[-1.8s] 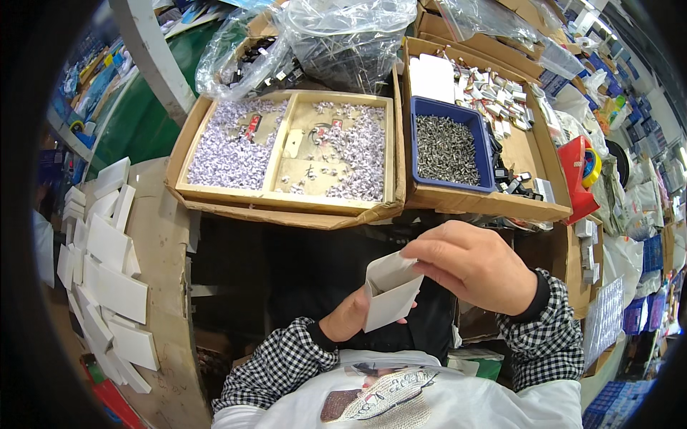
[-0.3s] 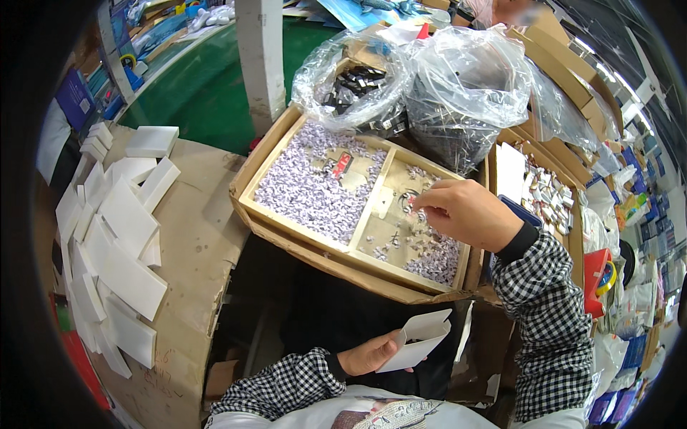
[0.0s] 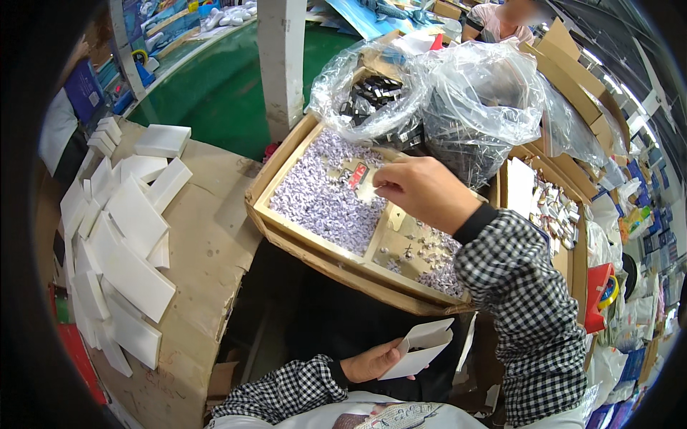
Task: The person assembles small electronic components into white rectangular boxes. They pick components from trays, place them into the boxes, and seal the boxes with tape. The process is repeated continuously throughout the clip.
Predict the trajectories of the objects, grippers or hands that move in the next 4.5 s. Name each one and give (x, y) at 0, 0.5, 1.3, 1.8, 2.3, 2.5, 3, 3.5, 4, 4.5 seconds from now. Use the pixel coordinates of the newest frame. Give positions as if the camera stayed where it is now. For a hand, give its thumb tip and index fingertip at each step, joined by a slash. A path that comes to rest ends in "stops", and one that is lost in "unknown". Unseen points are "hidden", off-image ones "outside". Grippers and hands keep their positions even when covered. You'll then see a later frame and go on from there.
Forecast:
small white cardboard box: (418, 351) (403, 344) (434, 367) (434, 365) (441, 366) (439, 366) (421, 385) (411, 385) (415, 389) (418, 394)
left hand: (392, 350)/(424, 343) (371, 345)/(417, 334) (412, 364)/(445, 351) (415, 360)/(446, 348) (421, 363)/(452, 349) (419, 366)/(440, 348) (408, 383)/(416, 369) (398, 370)/(398, 362) (409, 379)/(415, 364) (412, 387)/(424, 362)
right hand: (381, 192)/(381, 186) (393, 210)/(395, 204) (517, 269)/(516, 259) (528, 265)/(528, 257) (480, 348)/(486, 336) (464, 362)/(477, 343) (435, 389)/(443, 377) (432, 380)/(433, 371) (433, 385)/(430, 372) (437, 383)/(438, 374)

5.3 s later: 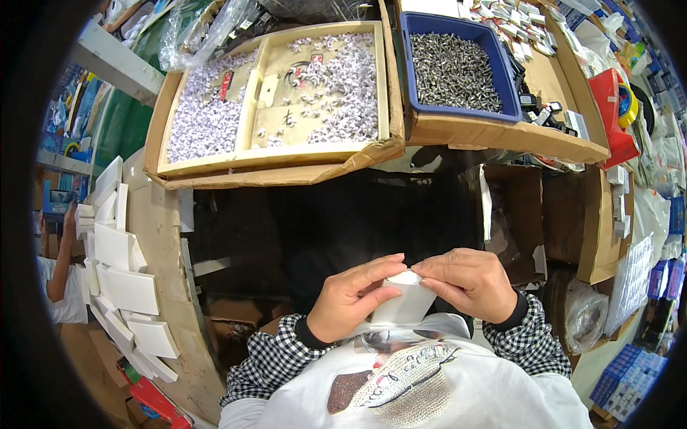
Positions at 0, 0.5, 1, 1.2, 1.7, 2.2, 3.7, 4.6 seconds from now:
piece of clear tape: hidden hidden hidden hidden hidden hidden (598, 168) (420, 271)
left hand: (394, 295)/(402, 264) (402, 296)/(409, 263) (394, 293)/(400, 264) (388, 291)/(392, 263) (392, 292)/(398, 274) (390, 278)/(391, 265) (390, 280)/(388, 259) (404, 289)/(403, 266)
right hand: (426, 282)/(423, 271) (418, 277)/(429, 270) (419, 282)/(424, 267) (426, 290)/(424, 265) (426, 290)/(424, 274) (618, 176)/(617, 173) (627, 163)/(623, 157) (429, 268)/(431, 256)

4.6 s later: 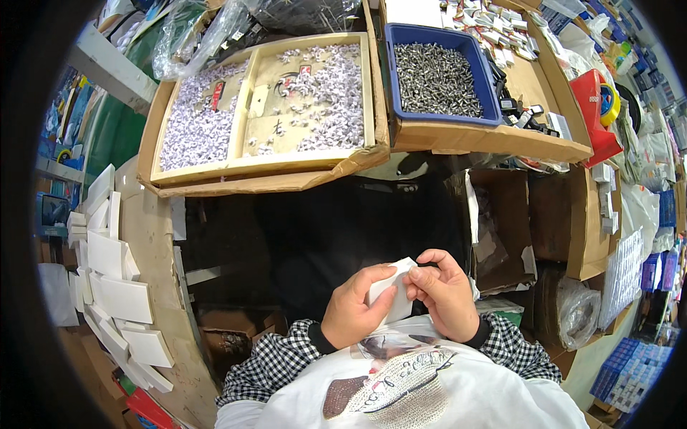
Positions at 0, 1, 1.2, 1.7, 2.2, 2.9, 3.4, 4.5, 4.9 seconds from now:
small white cardboard box: (394, 291) (391, 283) (342, 286) (77, 338) (84, 320) hidden hidden hidden hidden
small white cardboard box: (413, 12) (413, 12) (413, 12) (413, 12) (413, 12) (406, 22) (419, 11) (402, 246) (404, 243)
left hand: (394, 292)/(392, 268) (391, 276)/(392, 262) (325, 263)/(323, 239) unknown
right hand: (417, 270)/(419, 259) (392, 282)/(387, 275) (387, 264)/(376, 245) (377, 269)/(369, 266) (437, 125)/(427, 115) (419, 11)/(438, 21) outside/(445, 4) (436, 251)/(421, 209) (434, 239)/(423, 206)

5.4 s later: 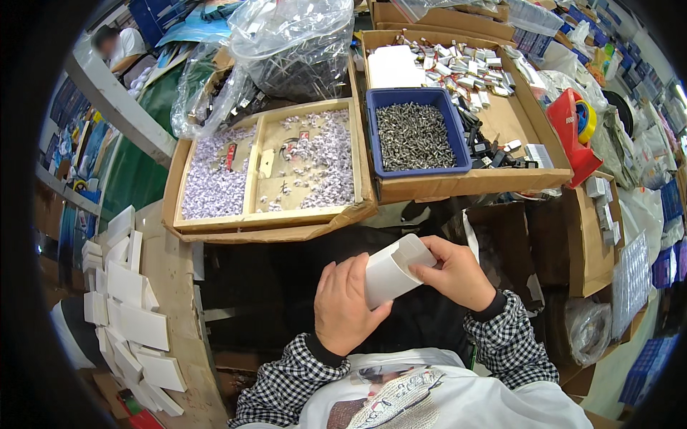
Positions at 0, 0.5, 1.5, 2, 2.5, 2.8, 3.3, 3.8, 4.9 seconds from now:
small white cardboard box: (395, 271) (399, 278) (393, 310) (391, 309) (392, 315) (398, 315) (393, 285) (392, 285) (391, 321)
left hand: (386, 302)/(363, 255) (381, 286)/(378, 273) (380, 319)/(375, 285) (375, 304)/(373, 294) (378, 309)/(382, 296) (391, 312)/(391, 289) (406, 307)/(377, 254) (402, 301)/(372, 253) (385, 314)/(380, 291)
right hand: (414, 269)/(410, 245) (422, 279)/(417, 249) (415, 309)/(412, 286) (415, 298)/(410, 271) (417, 303)/(413, 292) (421, 307)/(414, 293) (405, 275)/(403, 259) (404, 276)/(399, 255) (408, 306)/(404, 292)

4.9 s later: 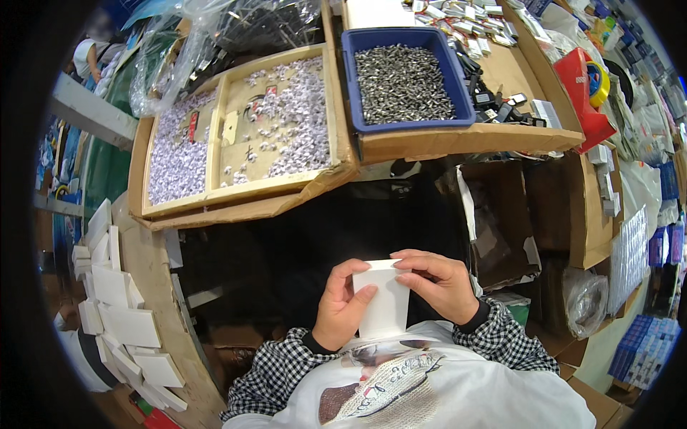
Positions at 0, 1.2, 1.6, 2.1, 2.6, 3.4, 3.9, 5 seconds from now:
small white cardboard box: (382, 299) (380, 294) (378, 296) (379, 295) (379, 299) (382, 305) (375, 291) (399, 277)
piece of clear tape: hidden (611, 113) (600, 137) (525, 195) (388, 272) hidden hidden hidden
left hand: (376, 290)/(368, 265) (369, 271)/(369, 255) (371, 278)/(369, 255) (375, 280)/(370, 260) (377, 294)/(372, 273) (372, 294)/(374, 279) (373, 277)/(359, 235) (398, 315)/(403, 251)
right hand: (401, 281)/(396, 265) (623, 119)/(613, 122) (609, 141)/(601, 139) (491, 219)/(482, 218) (397, 277)/(395, 257) (381, 292)/(384, 263) (383, 293)/(381, 265) (547, 120)/(541, 116)

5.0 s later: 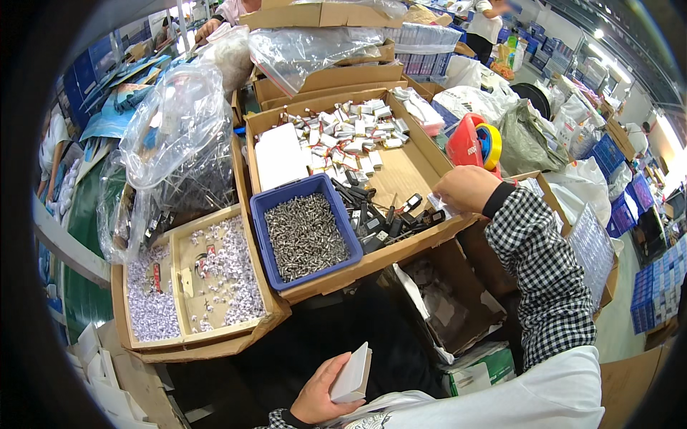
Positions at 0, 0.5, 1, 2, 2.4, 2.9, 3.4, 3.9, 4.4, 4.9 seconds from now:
small white cardboard box: (352, 375) (348, 373) (349, 372) (346, 371) (343, 370) (338, 370) (327, 378) (333, 385) (334, 381) (333, 377)
printed paper slip: (441, 204) (446, 202) (443, 180) (422, 157) (386, 148) (386, 132) (333, 350) (323, 356) (330, 345) (329, 356)
right hand: (451, 199)/(446, 197) (454, 192)/(451, 187) (453, 166)/(447, 154) (428, 153)/(420, 148) (387, 146)/(384, 134) (389, 133)/(385, 121) (346, 346)/(341, 332) (334, 349)/(337, 335) (345, 343)/(345, 332) (347, 355)/(327, 335)

